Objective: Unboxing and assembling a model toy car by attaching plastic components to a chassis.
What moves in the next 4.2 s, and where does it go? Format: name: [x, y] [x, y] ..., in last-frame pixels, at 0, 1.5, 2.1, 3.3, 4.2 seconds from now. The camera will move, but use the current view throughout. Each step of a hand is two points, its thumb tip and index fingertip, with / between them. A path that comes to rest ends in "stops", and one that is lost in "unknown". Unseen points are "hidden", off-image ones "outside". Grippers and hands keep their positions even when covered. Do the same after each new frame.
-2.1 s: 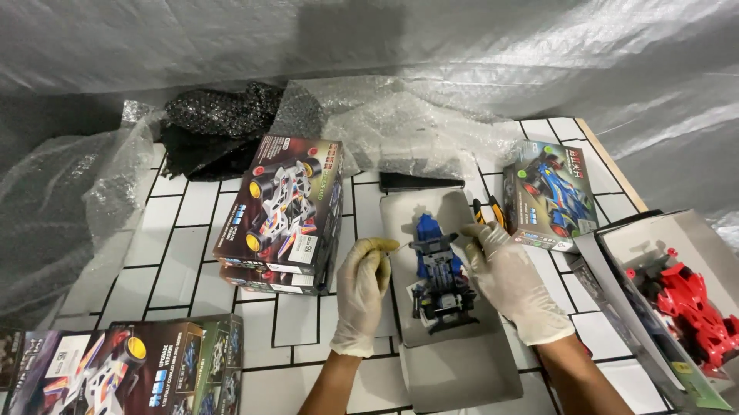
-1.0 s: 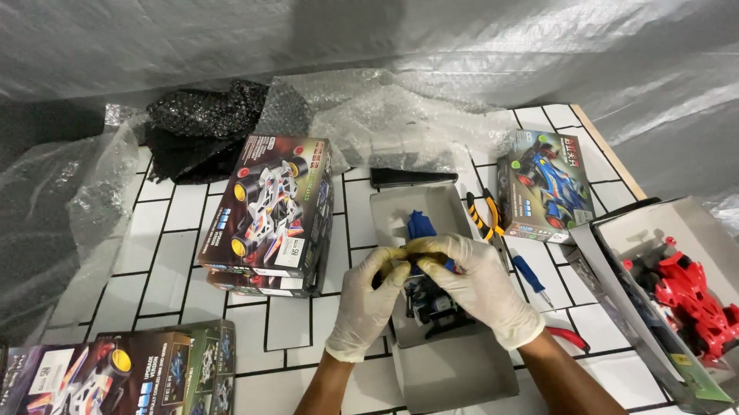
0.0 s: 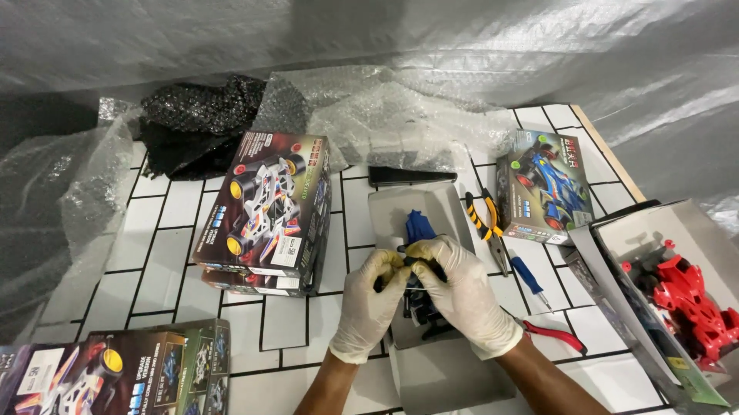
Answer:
left hand: [408, 271]/[404, 266] [409, 271]/[407, 242] [373, 327]/[360, 327] [416, 258]/[412, 252] [416, 270]/[414, 270]
right hand: [412, 262]/[412, 253] [417, 253]/[405, 254] [486, 216]/[484, 211] [422, 255]/[420, 243] [431, 261]/[424, 255]

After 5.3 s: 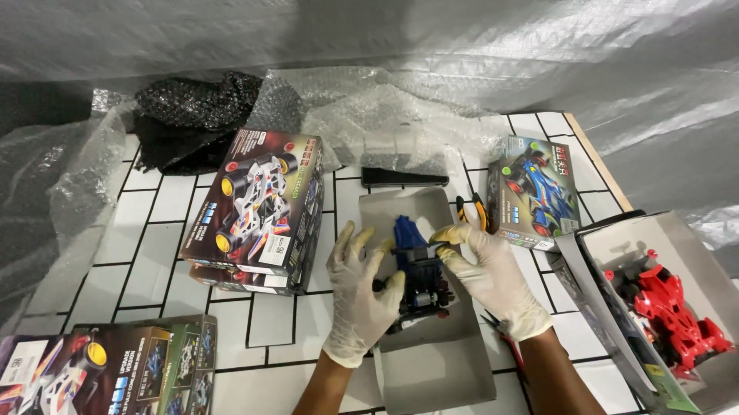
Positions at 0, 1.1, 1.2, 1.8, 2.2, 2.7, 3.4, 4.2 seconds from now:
black toy car chassis: [421, 284] [368, 248] [367, 250] [377, 266] [381, 259] [406, 271] [403, 306] [403, 306]
left hand: [400, 272]/[393, 245] [380, 259]/[369, 244] [385, 263]/[368, 248] [384, 260]/[380, 259] [379, 256]/[373, 248] [400, 268]/[387, 251] [403, 270]/[395, 256] [417, 301]/[407, 288]
right hand: [440, 251]/[433, 246] [390, 286]/[402, 241] [395, 283]/[404, 241] [400, 279]/[408, 249] [427, 254]/[440, 248] [441, 241]/[445, 234] [417, 263]/[409, 241] [425, 304]/[417, 291]

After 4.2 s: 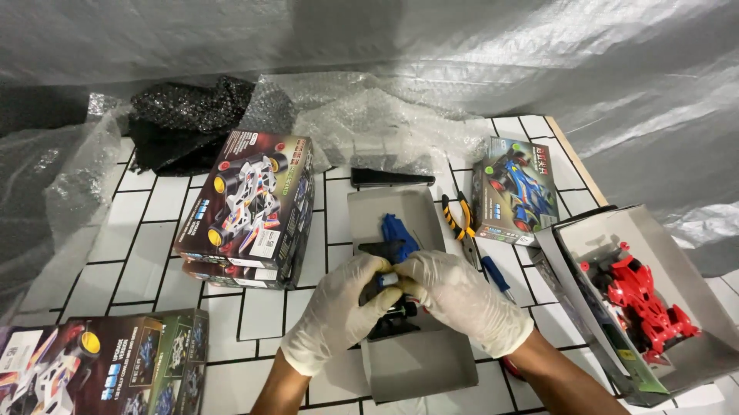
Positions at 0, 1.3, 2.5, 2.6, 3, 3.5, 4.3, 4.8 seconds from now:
black toy car chassis: [389, 295] [389, 295] [388, 294] [386, 299] [389, 277] [387, 254] [385, 271] [400, 248]
left hand: [398, 289]/[389, 277] [430, 325]/[413, 317] [388, 265]/[374, 244] [394, 266]/[384, 243] [385, 238]/[366, 217] [389, 286]/[387, 240] [395, 300]/[400, 275] [361, 301]/[379, 299]
right hand: [404, 288]/[398, 279] [477, 330]/[474, 327] [417, 308]/[419, 296] [414, 307]/[416, 287] [413, 291]/[418, 269] [428, 262]/[415, 247] [410, 279]/[410, 288] [428, 259]/[427, 267]

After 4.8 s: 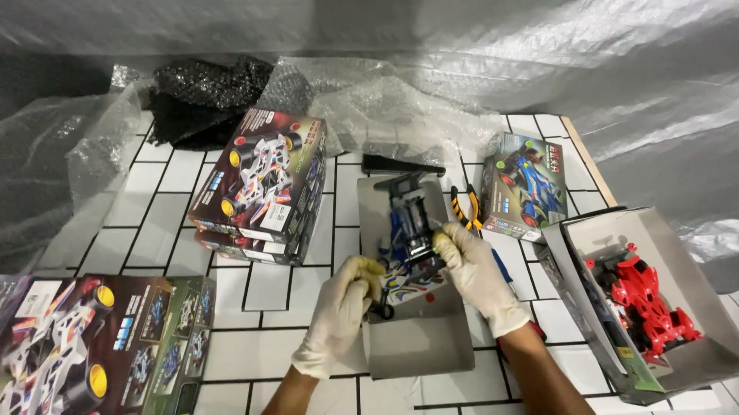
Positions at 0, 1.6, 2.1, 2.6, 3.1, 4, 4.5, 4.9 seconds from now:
black toy car chassis: [411, 226] [374, 263] [370, 261] [381, 259] [396, 268] [428, 255] [408, 236] [411, 238]
thin metal axle: hidden [398, 277] [408, 284] [408, 287] hidden hidden hidden [430, 268]
left hand: [367, 278]/[385, 278] [376, 264]/[391, 247] [381, 269]/[385, 258] [392, 268]/[391, 266] [412, 276]/[425, 278] [414, 264]/[415, 244] [420, 231]/[420, 235] [414, 231]/[431, 226]
right hand: [437, 242]/[435, 251] [401, 284]/[402, 283] [421, 266]/[421, 277] [424, 274]/[413, 277] [412, 298]/[406, 297] [452, 268]/[455, 261] [430, 260]/[435, 251] [423, 263]/[421, 244]

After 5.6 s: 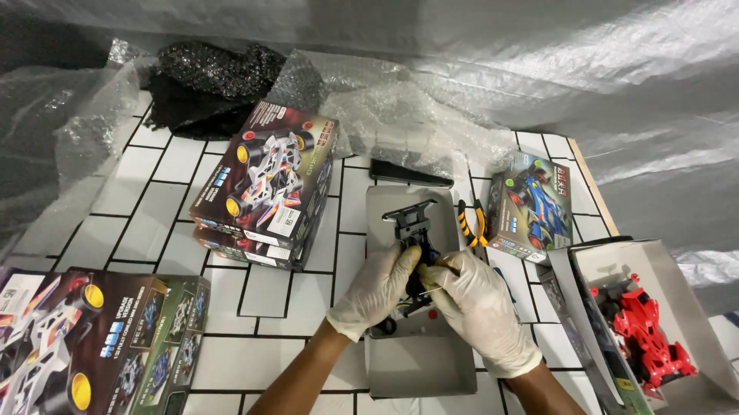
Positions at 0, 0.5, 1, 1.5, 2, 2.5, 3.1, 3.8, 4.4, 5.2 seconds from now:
black toy car chassis: [413, 249] [384, 238] [396, 249] [402, 249] [410, 254] [411, 258] [409, 257] [417, 266] [420, 278] [418, 278]
thin metal axle: [437, 290] [434, 291] [422, 290] [409, 290] [420, 295] [426, 296] hidden hidden hidden hidden
left hand: [416, 250]/[414, 272] [382, 233]/[395, 246] [396, 243]/[413, 250] [404, 248]/[400, 260] [412, 256]/[411, 262] [410, 253]/[401, 261] [415, 259]/[415, 243] [419, 259]/[412, 258] [387, 246]/[387, 227] [416, 267]/[414, 260]
right hand: [432, 281]/[426, 273] [444, 284]/[434, 255] [400, 270]/[398, 257] [406, 272]/[407, 269] [430, 276]/[422, 273] [425, 282]/[425, 279] [459, 271]/[460, 266] [422, 256]/[430, 250] [430, 261]/[439, 252] [423, 265]/[425, 254]

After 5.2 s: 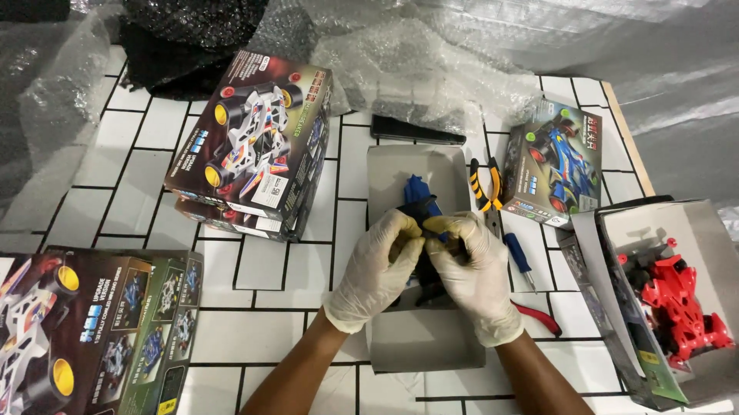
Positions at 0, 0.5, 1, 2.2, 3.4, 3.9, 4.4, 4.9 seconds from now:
thin metal axle: hidden [430, 252] [412, 261] hidden [393, 291] [311, 405] [377, 305] [405, 298]
left hand: [420, 239]/[418, 232] [416, 236]/[413, 230] [407, 248]/[405, 242] [384, 267]/[382, 250] [406, 307]/[397, 289] [349, 359]/[333, 346] [374, 285]/[375, 276] [402, 299]/[398, 293]
right hand: [428, 238]/[430, 226] [423, 240]/[425, 226] [419, 251]/[422, 240] [429, 257]/[416, 229] [416, 282]/[401, 279] [491, 284]/[467, 279] [405, 306]/[404, 271] [411, 313]/[410, 288]

